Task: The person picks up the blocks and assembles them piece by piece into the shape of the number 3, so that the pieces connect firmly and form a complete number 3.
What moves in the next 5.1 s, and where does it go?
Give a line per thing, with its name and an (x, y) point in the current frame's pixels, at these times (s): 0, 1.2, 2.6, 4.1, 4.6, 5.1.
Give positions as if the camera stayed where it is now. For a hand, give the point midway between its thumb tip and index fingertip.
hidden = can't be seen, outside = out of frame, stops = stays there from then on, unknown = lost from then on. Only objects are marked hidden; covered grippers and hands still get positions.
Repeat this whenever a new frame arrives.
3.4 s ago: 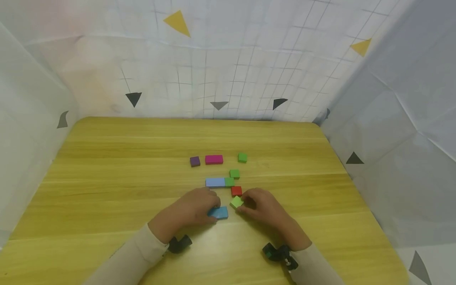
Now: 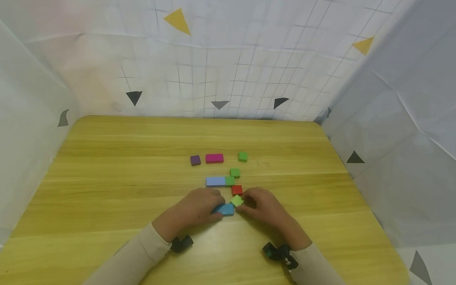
left hand: (228, 212) (228, 213) (202, 211) (202, 214) (208, 213) (209, 208)
right hand: (244, 205) (244, 204) (229, 212) stops

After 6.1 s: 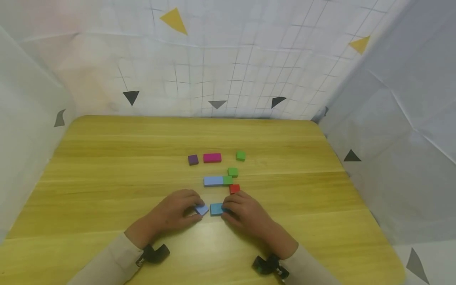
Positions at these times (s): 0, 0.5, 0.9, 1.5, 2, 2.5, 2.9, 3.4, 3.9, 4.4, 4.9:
left hand: (207, 212) (207, 211) (208, 211) (208, 210) (208, 210) (209, 210) (209, 210) (208, 207) (205, 197) (207, 186) (212, 182)

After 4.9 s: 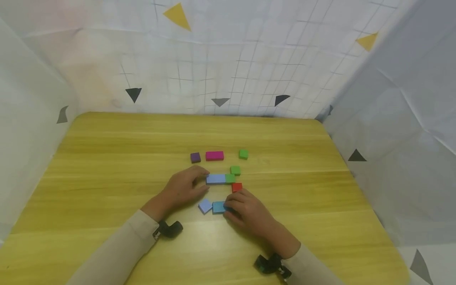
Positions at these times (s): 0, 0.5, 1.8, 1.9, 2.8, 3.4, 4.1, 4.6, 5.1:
right hand: (229, 211) (229, 210) (254, 181) (255, 180) (256, 174) (255, 162) (253, 155) stops

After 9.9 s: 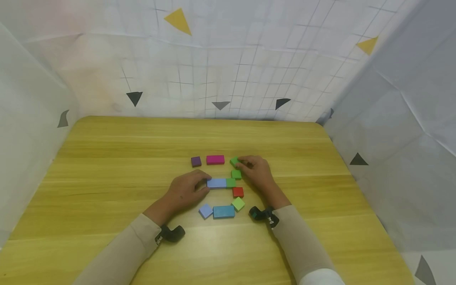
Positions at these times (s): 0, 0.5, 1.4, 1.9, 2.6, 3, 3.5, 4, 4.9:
left hand: (215, 184) (215, 184) (214, 184) (214, 184) (214, 184) (215, 184) (215, 183) (215, 182) (208, 169)

